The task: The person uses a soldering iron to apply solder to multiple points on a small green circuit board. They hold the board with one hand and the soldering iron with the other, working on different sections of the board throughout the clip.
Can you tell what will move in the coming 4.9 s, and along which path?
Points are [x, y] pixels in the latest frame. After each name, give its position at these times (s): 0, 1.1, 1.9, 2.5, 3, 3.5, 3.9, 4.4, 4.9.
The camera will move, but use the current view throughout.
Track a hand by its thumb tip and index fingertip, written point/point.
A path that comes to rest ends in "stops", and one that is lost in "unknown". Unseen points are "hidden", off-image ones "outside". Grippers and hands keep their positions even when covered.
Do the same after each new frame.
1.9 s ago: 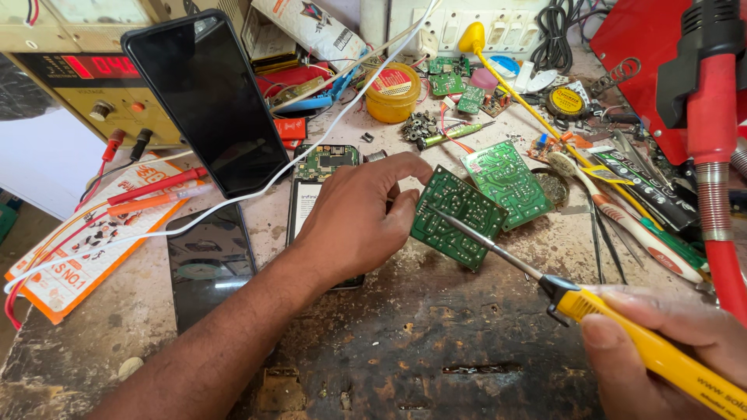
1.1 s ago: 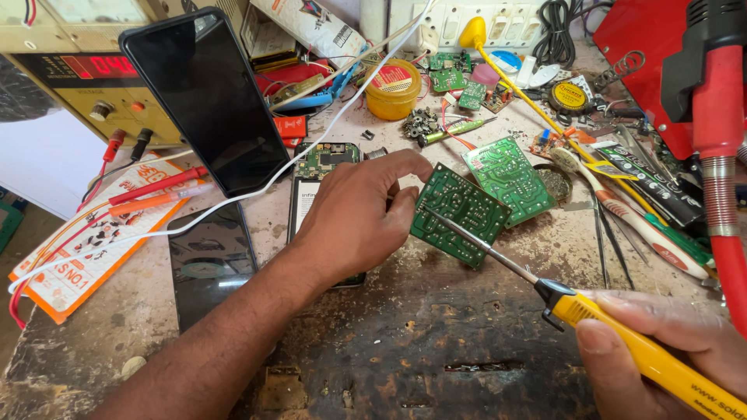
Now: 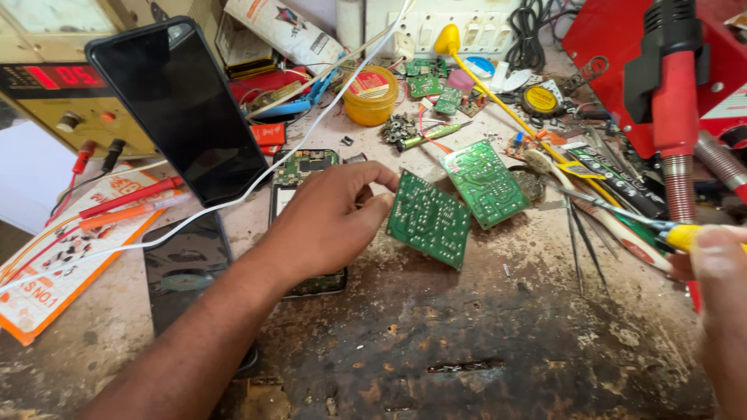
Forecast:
small green circuit board with wires: [430, 219] [429, 227] [426, 212] [428, 219] [434, 194] [434, 200] stops
yellow soldering iron: [694, 239] [660, 224] [596, 292] [596, 281] [614, 284] [554, 330] [552, 326] [551, 319] [548, 319]
left hand: [388, 200]/[392, 191] [396, 206]/[399, 224] [390, 213]/[394, 223] [393, 202]/[402, 214] [405, 206]/[411, 206] [394, 216]/[401, 221] [393, 216]/[402, 221] stops
right hand: [710, 232]/[693, 232] [634, 205]/[659, 211] [597, 278]/[610, 277] [606, 272]/[613, 276] [627, 275]/[627, 270] [546, 328]/[571, 315] [546, 317]/[568, 307] [542, 309]/[568, 302] [539, 308]/[564, 301]

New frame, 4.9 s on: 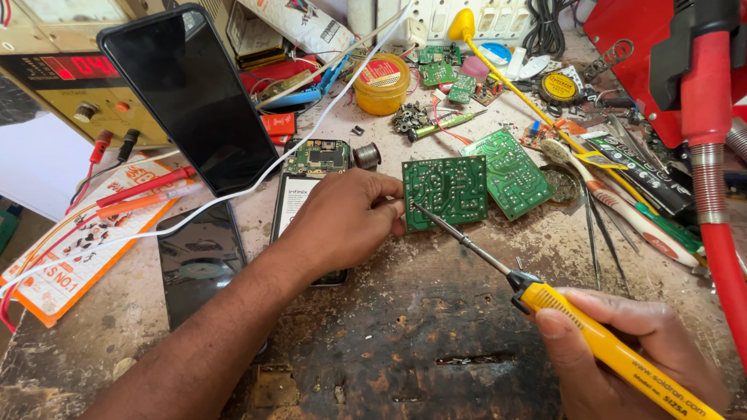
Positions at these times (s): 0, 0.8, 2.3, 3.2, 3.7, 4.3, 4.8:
yellow soldering iron: [561, 314] [559, 307] [557, 323] [557, 326] [553, 317] [553, 314] [548, 324]
right hand: [553, 302]/[579, 296] [548, 300]/[572, 293] [546, 312]/[574, 306] [545, 315]/[572, 308] [543, 305]/[570, 302] [543, 304]/[570, 302] [537, 313]/[570, 313]

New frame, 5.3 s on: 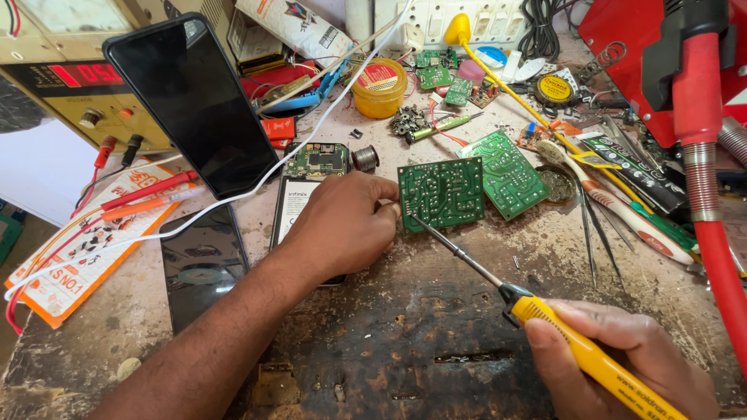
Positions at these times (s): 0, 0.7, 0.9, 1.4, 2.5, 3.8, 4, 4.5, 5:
yellow soldering iron: [549, 327] [550, 325] [554, 320] [554, 315] [582, 295] [533, 340] [530, 338] [523, 339] [531, 340]
right hand: [539, 317]/[567, 313] [541, 314]/[569, 310] [544, 310]/[571, 307] [542, 308]/[567, 303] [573, 287]/[594, 280] [526, 331]/[553, 325] [522, 331]/[550, 324] [516, 330]/[543, 322] [525, 330]/[551, 327]

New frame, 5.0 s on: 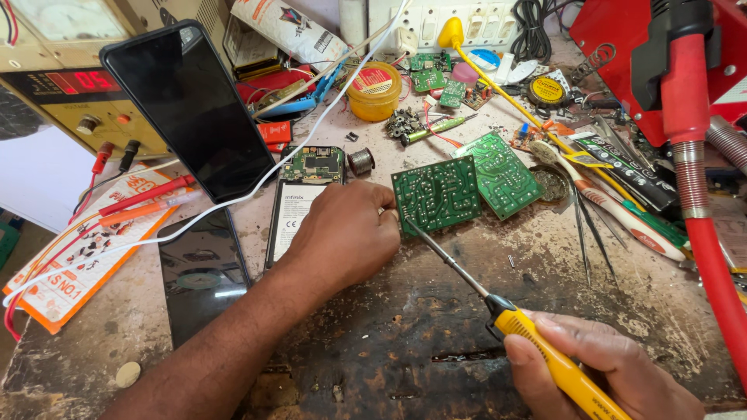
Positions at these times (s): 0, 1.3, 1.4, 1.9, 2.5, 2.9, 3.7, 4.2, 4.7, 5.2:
small green circuit board with wires: [435, 196] [438, 197] [437, 198] [438, 199] [441, 200] [437, 192] [511, 257] [503, 259] [503, 272] [522, 314]
yellow soldering iron: [528, 338] [528, 332] [527, 331] [529, 329] [534, 335] [631, 260] [574, 207] [562, 209] [561, 204] [541, 222]
left hand: [384, 216]/[398, 213] [386, 218]/[398, 213] [384, 217]/[396, 215] [385, 218]/[403, 214] [387, 219]/[401, 215] [414, 206]/[414, 200] [508, 299]/[511, 244] [491, 288]/[490, 258] [479, 257]/[503, 217] [471, 253]/[509, 218]
right hand: [522, 329]/[547, 326] [517, 328]/[545, 318] [519, 329]/[547, 319] [519, 327]/[547, 316] [536, 337]/[563, 334] [619, 269]/[625, 238] [510, 320]/[573, 217] [503, 324]/[561, 225] [535, 281]/[555, 203] [584, 269]/[536, 217]

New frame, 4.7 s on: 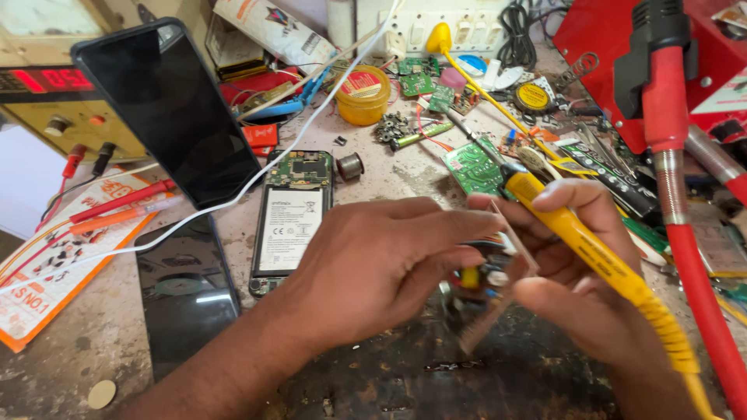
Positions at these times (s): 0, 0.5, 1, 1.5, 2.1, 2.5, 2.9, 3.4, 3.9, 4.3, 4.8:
small green circuit board with wires: [493, 278] [511, 321] [480, 253] [465, 257] [452, 254] [435, 249] [434, 248] [439, 234] [427, 242] [430, 274] [431, 275]
yellow soldering iron: [549, 210] [529, 228] [544, 217] [537, 227] [543, 233] [723, 231] [703, 235] [675, 233] [675, 225] [661, 294] [639, 301]
left hand: [469, 264]/[494, 224] [462, 260]/[499, 224] [462, 269]/[462, 227] [461, 249]/[471, 215] [440, 234]/[464, 206] [382, 236]/[395, 207] [385, 258]/[416, 193] [404, 240]/[379, 223] [394, 215]/[401, 191] [389, 237]/[419, 202] [399, 236]/[424, 204]
right hand: [524, 287]/[542, 209] [572, 275]/[523, 222] [483, 306]/[527, 224] [463, 310]/[521, 232] [485, 282]/[531, 219] outside/[729, 223] [684, 230]/[695, 220] [640, 230]/[662, 221] [646, 221]/[660, 222] [694, 305]/[667, 289] [663, 299]/[652, 290]

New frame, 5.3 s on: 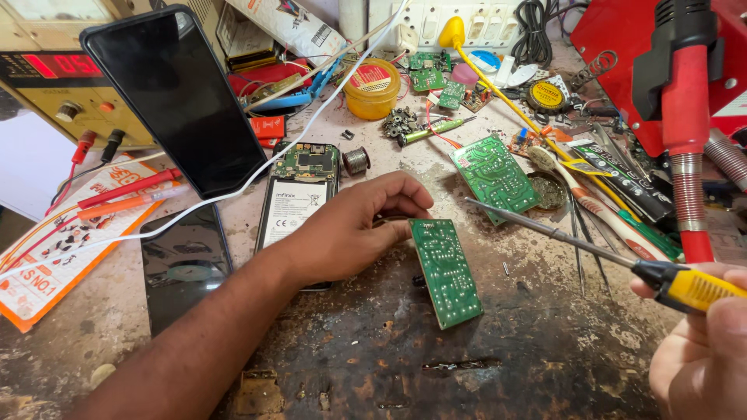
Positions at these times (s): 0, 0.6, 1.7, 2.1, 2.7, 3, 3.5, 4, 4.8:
small green circuit board with wires: [446, 273] [442, 268] [425, 237] [430, 238] stops
yellow soldering iron: [700, 291] [701, 289] [622, 341] [623, 334] [613, 341] [585, 360] [637, 353] [617, 338] [620, 351]
left hand: [411, 233]/[428, 210] [429, 265]/[411, 219] [423, 280]/[429, 187] [429, 279]/[433, 188] [429, 280]/[435, 189] [432, 278]/[430, 192] [432, 279]/[433, 194] [430, 277]/[431, 188] [429, 275]/[432, 186]
right hand: [706, 322]/[704, 304] [696, 323]/[697, 305] [655, 329]/[665, 314] [657, 331]/[665, 313] [627, 339]/[647, 335] [593, 358]/[631, 347] [644, 335]/[650, 313] [633, 348]/[655, 342] [615, 358]/[629, 318]

